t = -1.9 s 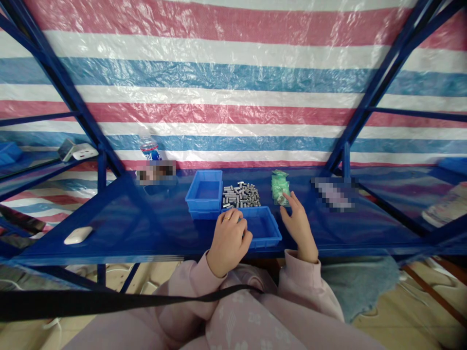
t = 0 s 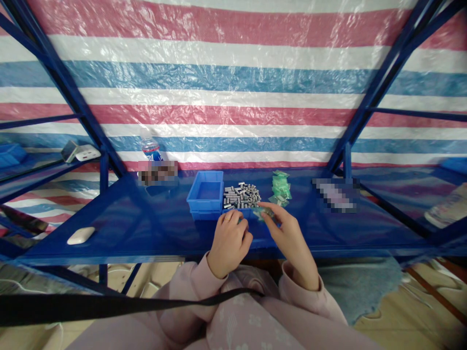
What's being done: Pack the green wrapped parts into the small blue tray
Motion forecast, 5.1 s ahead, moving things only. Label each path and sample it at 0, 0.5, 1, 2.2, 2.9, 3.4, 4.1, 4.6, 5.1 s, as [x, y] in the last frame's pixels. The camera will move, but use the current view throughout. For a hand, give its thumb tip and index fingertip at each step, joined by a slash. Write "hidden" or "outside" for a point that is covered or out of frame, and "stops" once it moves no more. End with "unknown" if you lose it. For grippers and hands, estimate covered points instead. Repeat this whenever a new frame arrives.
small green plastic packet: [261, 213] [253, 224] [249, 222] [247, 232] [247, 231] [247, 232] hidden hidden hidden
left hand: [247, 230]/[249, 232] [247, 230]/[249, 232] [247, 230]/[248, 230] [252, 228]/[252, 212] [252, 229]/[254, 217] [251, 233]/[254, 220] [245, 231]/[251, 232] stops
right hand: [264, 212]/[257, 204] [255, 224]/[252, 216] [250, 226]/[243, 218] [258, 230]/[250, 234] [256, 228]/[244, 227] [255, 229]/[245, 228] [263, 220]/[255, 223] [278, 217]/[275, 208] [275, 213]/[274, 203]

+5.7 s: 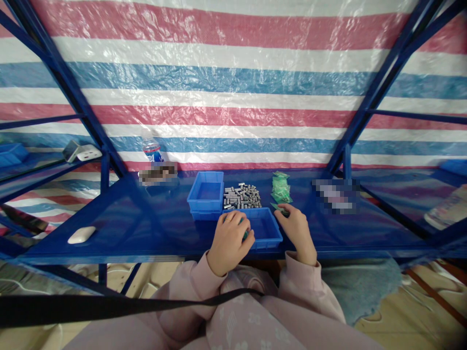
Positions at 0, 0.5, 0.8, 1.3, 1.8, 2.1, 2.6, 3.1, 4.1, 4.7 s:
small green plastic packet: [281, 209] [283, 203] [253, 221] [249, 229] [246, 233] [247, 235] [247, 234] hidden hidden hidden
left hand: [251, 230]/[251, 233] [251, 230]/[251, 233] [250, 230]/[251, 231] [249, 230]/[250, 230] [251, 232]/[254, 214] [256, 235]/[256, 217] [254, 233]/[254, 227] [252, 231]/[253, 229] stops
right hand: [278, 210]/[277, 206] [287, 205]/[284, 202] [256, 220]/[251, 219] [254, 225]/[251, 227] [248, 223]/[249, 221] [249, 224]/[250, 225] [249, 227]/[248, 235] [258, 224]/[252, 222] unknown

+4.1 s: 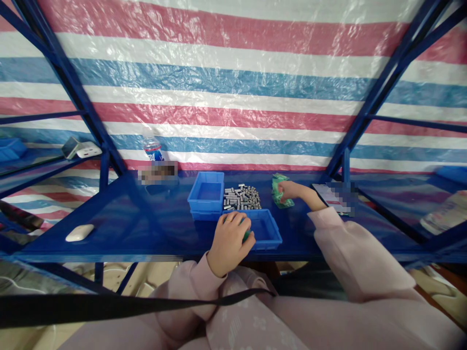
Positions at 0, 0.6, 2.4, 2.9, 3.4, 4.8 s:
small green plastic packet: hidden [255, 218] [248, 232] [250, 234] [250, 234] hidden
small green plastic packet: hidden hidden hidden [277, 184] [277, 188] [258, 230]

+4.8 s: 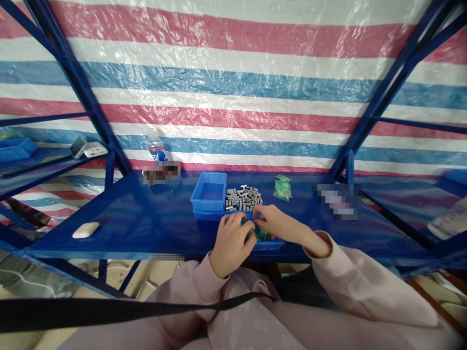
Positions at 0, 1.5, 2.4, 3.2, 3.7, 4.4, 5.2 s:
pile of green plastic packets: [282, 189] [282, 189] [282, 189] [285, 206] stops
small green plastic packet: hidden hidden hidden [292, 228] [296, 228] [267, 224] [257, 231]
left hand: [252, 233]/[255, 231] [265, 239]/[261, 231] [265, 239]/[257, 234] [264, 238]/[258, 234] [264, 238]/[258, 234] [264, 238]/[258, 233] [264, 238]/[266, 224]
right hand: [256, 221]/[253, 221] [262, 235]/[243, 215] [273, 187]/[272, 182] [297, 226]/[300, 211] [297, 229]/[307, 228] [273, 225]/[277, 230] [266, 233]/[261, 240]

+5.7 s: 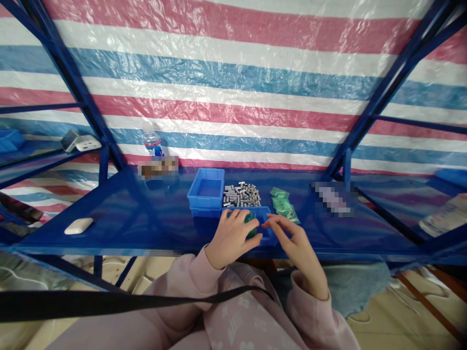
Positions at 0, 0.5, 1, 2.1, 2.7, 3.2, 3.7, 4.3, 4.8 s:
small green plastic packet: hidden [290, 217] [297, 210] [255, 226] [254, 228] hidden hidden hidden hidden
small green plastic packet: hidden hidden hidden hidden hidden [281, 207] [287, 202] [261, 217] [257, 225]
right hand: [272, 222]/[266, 225] [288, 217]/[290, 209] [299, 207]/[306, 202] [260, 216]/[256, 224] [279, 209]/[276, 203] [278, 210]/[279, 203] [292, 206]/[298, 199] [268, 216]/[267, 217] [266, 223]/[265, 227]

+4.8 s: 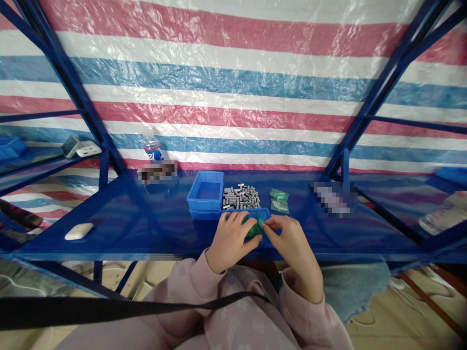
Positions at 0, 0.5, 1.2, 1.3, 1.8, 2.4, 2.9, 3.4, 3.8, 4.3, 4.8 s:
small green plastic packet: [279, 207] [279, 207] [279, 207] [279, 207] [277, 207] [278, 211] [275, 210] [275, 210] [282, 208] [261, 224] [255, 228]
left hand: [260, 236]/[258, 225] [260, 236]/[265, 221] [261, 236]/[260, 229] [261, 236]/[259, 230] [261, 236]/[259, 229] [261, 236]/[259, 229] [261, 236]/[259, 229] [261, 236]/[259, 229] [261, 236]/[259, 229] [261, 236]/[258, 229] [262, 236]/[268, 221]
right hand: [265, 224]/[264, 229] [263, 230]/[261, 226] [272, 225]/[268, 219] [280, 214]/[276, 210] [277, 214]/[275, 208] [282, 215]/[285, 206] [274, 210]/[275, 203] [275, 214]/[278, 212] [284, 208]/[291, 216] [266, 225]/[267, 228] [265, 226]/[264, 235]

